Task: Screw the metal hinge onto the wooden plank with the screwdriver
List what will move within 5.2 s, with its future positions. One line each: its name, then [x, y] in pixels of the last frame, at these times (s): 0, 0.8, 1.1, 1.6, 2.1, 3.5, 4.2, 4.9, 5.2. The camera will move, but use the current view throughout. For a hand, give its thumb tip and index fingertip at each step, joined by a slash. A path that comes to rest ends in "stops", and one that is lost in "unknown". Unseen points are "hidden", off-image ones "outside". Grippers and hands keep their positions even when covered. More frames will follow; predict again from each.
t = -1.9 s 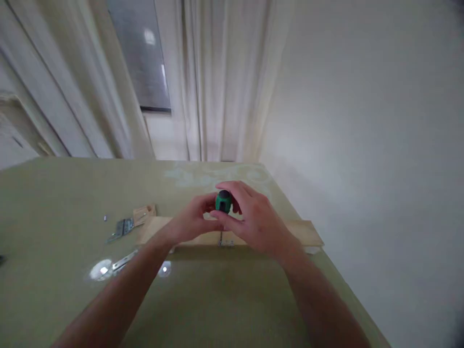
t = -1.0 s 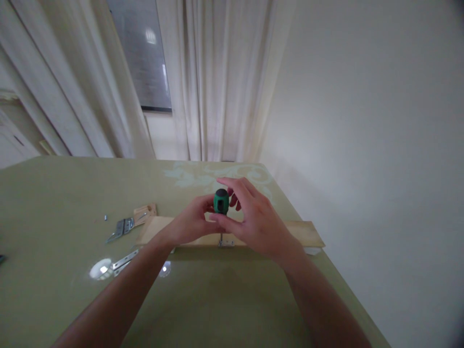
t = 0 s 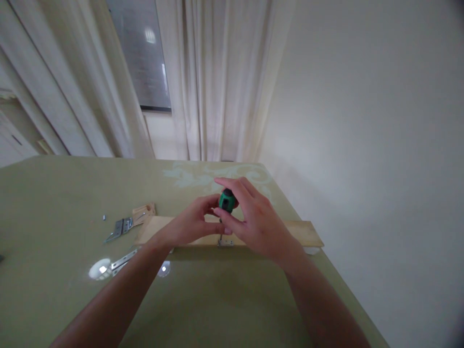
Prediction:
green-handled screwdriver: [226, 205] [224, 205] [227, 206] [227, 205] [229, 205] [234, 206] [254, 200] [244, 207] [237, 207]
left hand: [231, 227]/[230, 215] [230, 224]/[230, 220] [229, 224]/[228, 221] [230, 224]/[232, 219] [232, 226]/[229, 215] [224, 236]/[221, 237] [131, 226]/[129, 226] [237, 228]/[239, 232] [234, 228]/[235, 231]
right hand: [222, 209]/[212, 183] [222, 214]/[212, 178] [221, 212]/[214, 176] [226, 211]/[216, 175] [222, 211]/[216, 176] [231, 215]/[218, 182] [252, 203]/[246, 174] [240, 210]/[230, 190] [235, 211]/[224, 193]

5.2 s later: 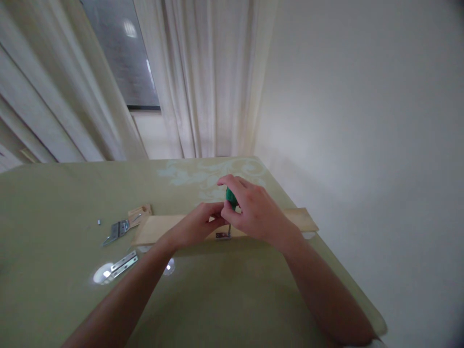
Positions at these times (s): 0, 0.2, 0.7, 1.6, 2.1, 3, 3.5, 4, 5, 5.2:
green-handled screwdriver: [231, 200] [231, 201] [233, 205] [232, 207] [231, 207] [231, 208] [232, 208] [231, 206] [237, 207] [232, 207]
left hand: [229, 220]/[231, 223] [229, 221]/[230, 225] [232, 226]/[234, 230] [234, 230]/[234, 229] [234, 231]/[234, 230] [233, 233]/[234, 231] [226, 242]/[233, 227] [226, 242]/[231, 229] [234, 228]/[237, 231] [235, 228]/[238, 230]
right hand: [229, 204]/[217, 186] [228, 204]/[217, 187] [220, 198]/[231, 194] [220, 202]/[227, 202] [220, 203]/[227, 202] [221, 205]/[226, 203] [221, 204]/[225, 203] [229, 202]/[219, 189] [219, 200]/[233, 195] [221, 201]/[221, 192]

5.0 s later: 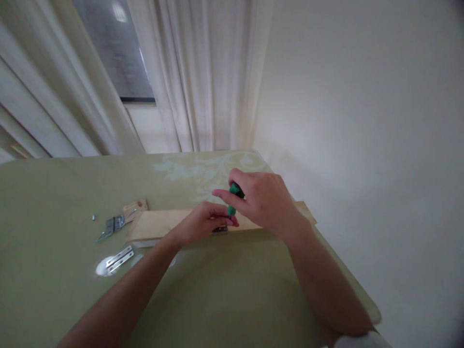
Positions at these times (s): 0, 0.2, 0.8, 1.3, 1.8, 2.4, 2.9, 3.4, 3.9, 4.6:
green-handled screwdriver: [234, 201] [229, 200] [228, 198] [231, 198] [229, 197] [231, 199] [230, 198] [227, 195] [235, 196] [228, 194]
right hand: [215, 194]/[230, 189] [217, 195]/[217, 186] [226, 193]/[215, 181] [223, 193]/[216, 181] [221, 196]/[214, 182] [218, 195]/[227, 189] [219, 194]/[220, 185] [222, 194]/[214, 177] [215, 192]/[227, 180] [216, 192]/[221, 180]

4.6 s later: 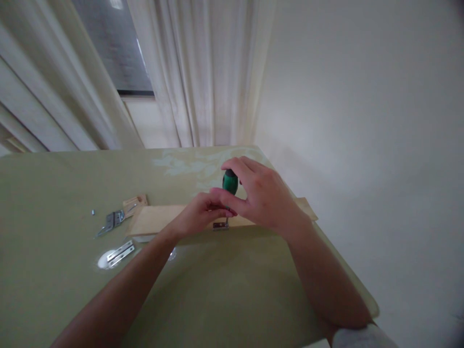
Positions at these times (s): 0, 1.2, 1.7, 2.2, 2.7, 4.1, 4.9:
right hand: [218, 188]/[223, 175] [220, 196]/[215, 176] [223, 193]/[228, 183] [229, 194]/[216, 173] [223, 194]/[222, 176] [224, 192]/[220, 165] [228, 188]/[218, 161]

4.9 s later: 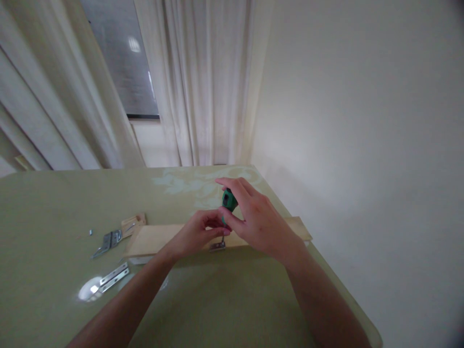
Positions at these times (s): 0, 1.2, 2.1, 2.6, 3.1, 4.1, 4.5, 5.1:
green-handled screwdriver: [228, 205] [236, 192] [237, 191] [250, 210] [270, 219] [268, 226] [261, 229] [283, 216]
small metal hinge: [218, 246] [218, 246] [218, 246] [218, 246] [218, 246] hidden hidden [87, 277]
left hand: [230, 232]/[228, 231] [220, 244]/[223, 249] [224, 228]/[222, 231] [148, 217]/[147, 217] [115, 241]/[117, 242] [112, 242]/[121, 234] [97, 267]/[102, 268] [104, 261]/[113, 254]
right hand: [224, 208]/[215, 183] [232, 198]/[230, 173] [235, 196]/[232, 170] [230, 205]/[248, 198] [259, 213]/[268, 211] [260, 223]/[263, 220] [256, 226]/[258, 223] [292, 213]/[283, 214]

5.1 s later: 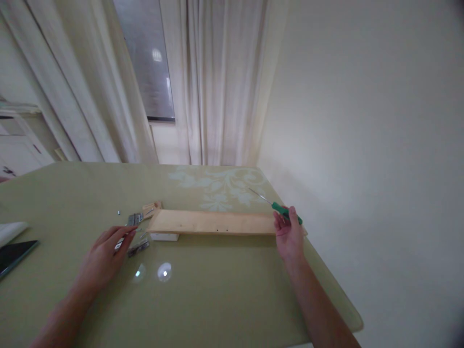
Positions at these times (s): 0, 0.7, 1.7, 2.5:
green-handled screwdriver: [281, 210] [218, 251] hidden [88, 242]
left hand: [131, 234]/[136, 231] [214, 250]/[222, 241] unknown
right hand: [289, 208]/[282, 210] [220, 273]/[218, 257] [224, 254]/[223, 256] [233, 242]/[233, 245]

